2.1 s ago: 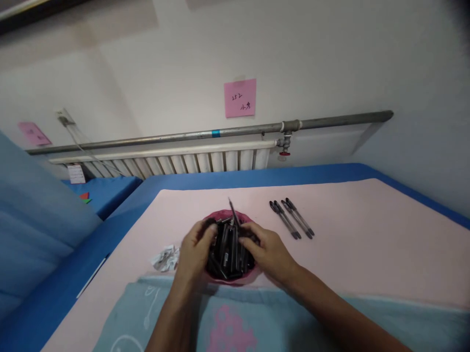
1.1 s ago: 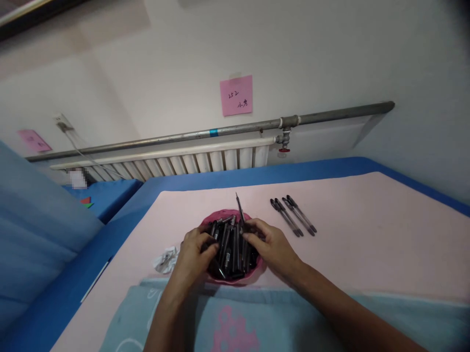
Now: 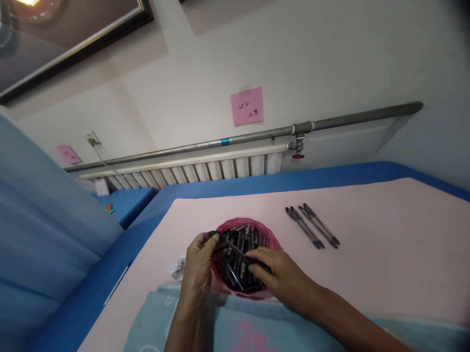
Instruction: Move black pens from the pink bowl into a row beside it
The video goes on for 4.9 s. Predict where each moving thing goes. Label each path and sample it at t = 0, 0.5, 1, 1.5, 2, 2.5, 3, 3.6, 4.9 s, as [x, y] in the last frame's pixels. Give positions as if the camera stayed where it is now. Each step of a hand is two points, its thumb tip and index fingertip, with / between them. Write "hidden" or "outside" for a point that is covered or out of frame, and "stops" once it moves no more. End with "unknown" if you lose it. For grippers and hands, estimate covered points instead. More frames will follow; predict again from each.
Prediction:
black pen with clear barrel: [239, 252] [241, 252] [248, 230] [257, 225] [258, 223] [258, 223] [258, 224] stops
left hand: [220, 234]/[220, 234] [229, 238]/[229, 237] [209, 236]/[211, 233] [223, 244]/[224, 240] [225, 235]/[226, 232] [231, 227]/[230, 225] [233, 225]/[233, 223] [224, 219]/[225, 217] [261, 277]/[262, 276]
right hand: [253, 264]/[241, 263] [253, 263]/[243, 261] [259, 248]/[251, 243] [263, 239]/[255, 234] stops

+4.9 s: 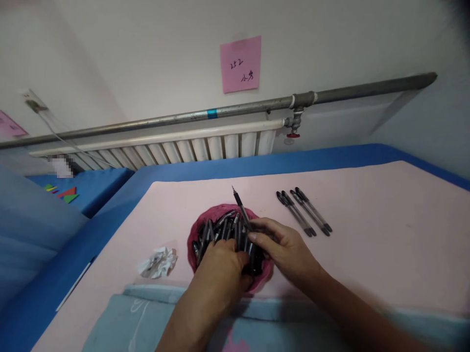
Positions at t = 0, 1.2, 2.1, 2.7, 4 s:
black pen with clear barrel: [245, 214] [241, 217] [240, 219] [241, 217] [227, 239]
left hand: [248, 273]/[250, 270] [241, 273]/[247, 275] [248, 272]/[249, 273] [227, 226]/[227, 225] [205, 221]/[203, 209]
right hand: [252, 234]/[244, 226] [250, 237]/[242, 228] [250, 239]/[241, 229] [254, 236]/[243, 226] [246, 253]/[233, 248]

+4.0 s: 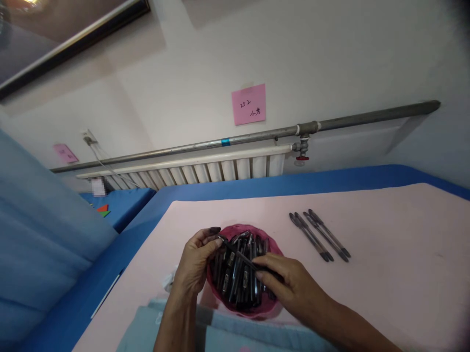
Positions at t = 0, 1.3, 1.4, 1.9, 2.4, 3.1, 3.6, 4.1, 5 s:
black pen with clear barrel: [242, 257] [246, 255] [246, 255] [246, 254] [246, 255] [251, 237] [251, 237] [246, 246] [286, 212]
left hand: [222, 239]/[219, 228] [224, 231]/[226, 234] [227, 233]/[226, 236] [226, 232]/[230, 230] [231, 236]/[227, 239] [227, 237]/[228, 237] [236, 259]/[240, 257] [214, 234]/[211, 229] [225, 236]/[226, 232]
right hand: [259, 271]/[247, 267] [259, 264]/[250, 264] [260, 264]/[249, 263] [260, 262]/[248, 261] [259, 262]/[248, 260] [266, 250]/[255, 247] [266, 250]/[256, 246] [263, 258]/[251, 251] [303, 227]/[293, 224]

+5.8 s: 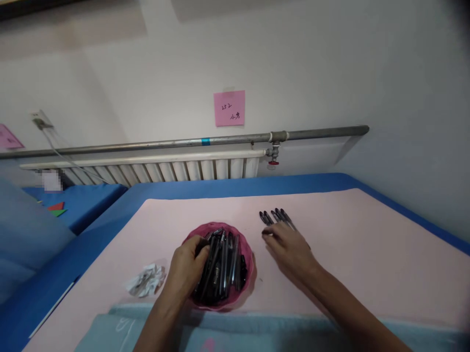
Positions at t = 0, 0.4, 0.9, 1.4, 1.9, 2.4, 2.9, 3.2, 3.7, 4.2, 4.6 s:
black pen with clear barrel: hidden hidden hidden hidden [204, 241] [189, 231] [196, 235] [196, 235] [203, 234] [225, 241] [208, 236]
right hand: [273, 231]/[268, 233] [234, 252]/[235, 242] [229, 254]/[234, 247] [229, 251]/[234, 247] [235, 250]/[235, 253] [228, 248]/[221, 247] [225, 256]/[218, 257] [224, 257]/[217, 258] [225, 258]/[218, 254] [230, 246]/[227, 242] [247, 254]/[241, 254]

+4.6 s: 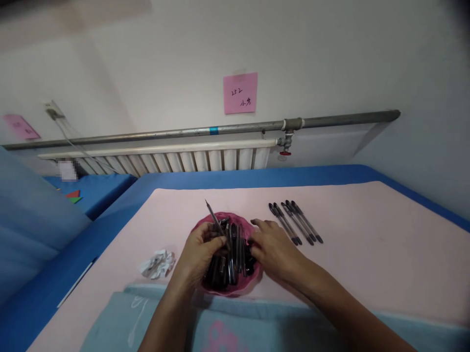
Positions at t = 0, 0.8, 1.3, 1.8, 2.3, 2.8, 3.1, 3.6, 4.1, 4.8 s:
black pen with clear barrel: [218, 225] [220, 226] [215, 224] [212, 226] [211, 226] [214, 226] [214, 226] [213, 226] [226, 226] [247, 224]
left hand: [227, 237]/[225, 228] [228, 238]/[226, 232] [225, 233]/[224, 226] [224, 228]/[220, 224] [226, 228]/[220, 225] [228, 230]/[224, 224] [228, 231]/[223, 226] [228, 230]/[225, 225] [239, 241]/[237, 238] [196, 230]/[200, 227]
right hand: [257, 244]/[250, 244] [254, 247]/[245, 243] [246, 236]/[236, 233] [243, 232]/[243, 230] [243, 237]/[241, 237] [241, 240]/[238, 230] [243, 243]/[236, 231] [243, 244]/[235, 232] [240, 238]/[235, 236] [248, 229]/[245, 230]

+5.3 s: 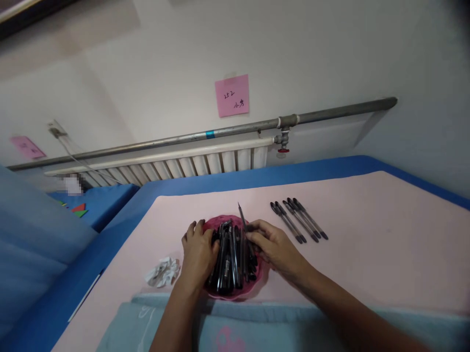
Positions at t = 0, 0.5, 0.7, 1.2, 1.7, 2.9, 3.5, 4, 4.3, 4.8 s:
black pen with clear barrel: [245, 226] [236, 230] [226, 244] [228, 243] [231, 244] [240, 226] [233, 242] [227, 245] stops
left hand: [214, 240]/[215, 231] [211, 228]/[211, 226] [206, 225]/[201, 224] [216, 230]/[212, 229] [227, 235]/[224, 233] [213, 234]/[215, 232] [208, 223]/[208, 220] [209, 223]/[210, 220] [213, 223]/[212, 220] [216, 225]/[218, 222]
right hand: [247, 233]/[245, 234] [244, 240]/[237, 238] [240, 254]/[228, 254] [239, 254]/[231, 252] [241, 252]/[236, 249] [244, 234]/[240, 231] [239, 249]/[231, 246] [236, 254]/[228, 251] stops

